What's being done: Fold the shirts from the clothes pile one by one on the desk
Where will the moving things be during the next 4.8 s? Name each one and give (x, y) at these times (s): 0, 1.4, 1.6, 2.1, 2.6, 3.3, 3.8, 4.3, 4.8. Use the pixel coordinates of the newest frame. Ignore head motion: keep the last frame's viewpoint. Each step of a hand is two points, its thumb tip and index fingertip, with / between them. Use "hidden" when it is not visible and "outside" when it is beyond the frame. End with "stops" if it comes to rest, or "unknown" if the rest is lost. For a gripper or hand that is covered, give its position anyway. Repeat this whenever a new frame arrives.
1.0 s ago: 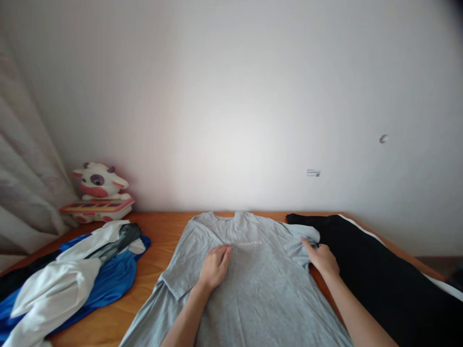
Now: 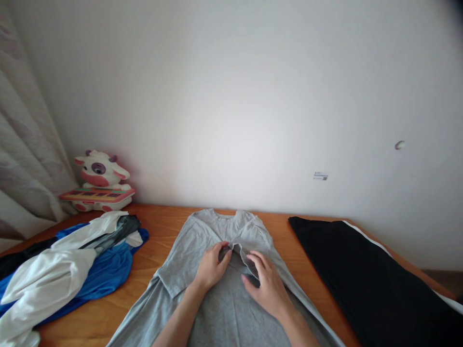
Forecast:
gray t-shirt: (226, 301) (228, 304) (229, 308) (226, 305) (224, 301) (224, 302) (225, 299) (214, 277) (208, 278)
left hand: (230, 251)/(230, 244) (227, 252)/(232, 236) (227, 243)/(229, 238) (228, 244)/(230, 239) (230, 245)/(231, 240) (228, 246)/(230, 240) (226, 246)/(232, 238) (266, 238)/(261, 227) (258, 230)/(257, 222)
right hand: (248, 275)/(246, 256) (266, 267)/(269, 279) (275, 261)/(273, 261) (273, 266)/(271, 267) (270, 267)/(269, 269) (270, 267)/(269, 269) (267, 267)/(265, 266) (264, 269)/(263, 255) (262, 269)/(263, 255)

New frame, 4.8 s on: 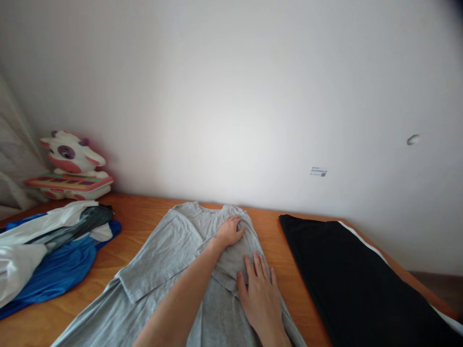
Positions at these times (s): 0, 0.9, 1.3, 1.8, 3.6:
gray t-shirt: (182, 280) (194, 308) (194, 308) (194, 308) hidden
left hand: (244, 229)/(244, 219) (171, 274)/(179, 253) (170, 277)/(178, 253) (176, 269)/(181, 250) unknown

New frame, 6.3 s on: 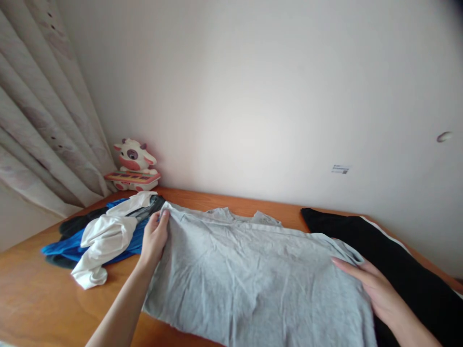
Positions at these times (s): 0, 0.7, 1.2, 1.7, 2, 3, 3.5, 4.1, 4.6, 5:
gray t-shirt: (253, 281) (246, 254) (245, 250) (244, 252) (245, 250) (245, 251) (245, 251) (244, 251) (243, 257) (243, 275)
right hand: (335, 262)/(331, 250) (296, 220)/(297, 225) (302, 213)/(304, 213) (315, 268)/(319, 280) unknown

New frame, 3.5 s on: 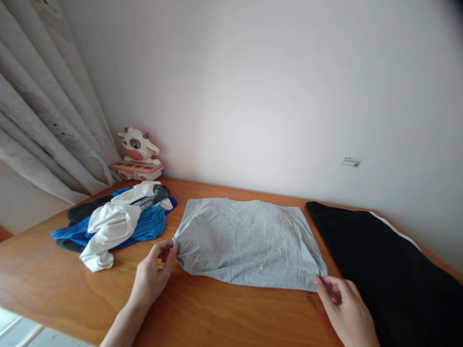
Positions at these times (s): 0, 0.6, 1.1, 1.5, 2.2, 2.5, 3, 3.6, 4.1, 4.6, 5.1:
gray t-shirt: (247, 242) (246, 242) (246, 247) (245, 264) (244, 262) (244, 260) (242, 259) (243, 261) (246, 263) (247, 263) (244, 261)
left hand: (177, 249)/(174, 246) (179, 250)/(176, 253) (165, 240)/(162, 251) (161, 256)/(156, 245) (213, 209)/(214, 202) (218, 199)/(218, 200) (222, 193)/(223, 195) (229, 219)/(231, 210) (210, 212)/(209, 203) (208, 208)/(204, 205) (211, 208)/(206, 210)
right hand: (315, 280)/(324, 283) (321, 280)/(323, 289) (341, 280)/(338, 289) (335, 295)/(342, 293) (268, 226)/(268, 218) (271, 230)/(271, 221) (271, 231)/(272, 224) (249, 223)/(251, 213) (279, 225)/(286, 217) (281, 224)/(286, 218) (287, 226)/(296, 228)

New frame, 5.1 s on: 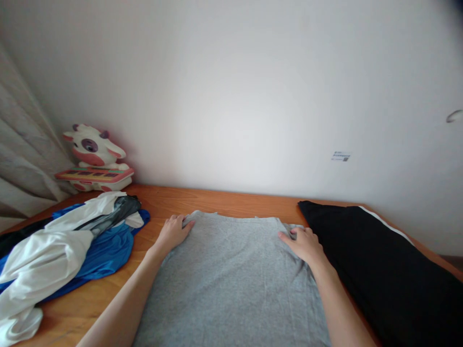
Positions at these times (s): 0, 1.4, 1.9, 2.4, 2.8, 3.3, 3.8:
gray t-shirt: (235, 280) hidden hidden outside hidden hidden (358, 304)
left hand: (192, 221)/(186, 223) (266, 207)/(265, 206) (390, 172)/(379, 157) outside outside outside (244, 297)/(259, 300)
right hand: (281, 234)/(290, 234) outside outside outside outside outside (388, 291)/(374, 279)

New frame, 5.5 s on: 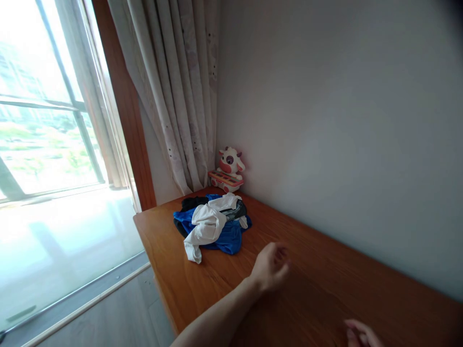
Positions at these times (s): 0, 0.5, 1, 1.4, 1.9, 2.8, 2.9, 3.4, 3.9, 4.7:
white shirt: (208, 223) (208, 221) (230, 224) (301, 274) (337, 294) (348, 325) (371, 343) (343, 343) outside (335, 343)
left hand: (286, 261)/(286, 250) (228, 216)/(209, 220) (258, 228)/(260, 239) outside/(352, 346) (308, 323)/(309, 290) (300, 293)/(298, 281) (300, 289)/(295, 287) (286, 250)/(279, 261) (305, 277)/(307, 283) (303, 287)/(295, 281)

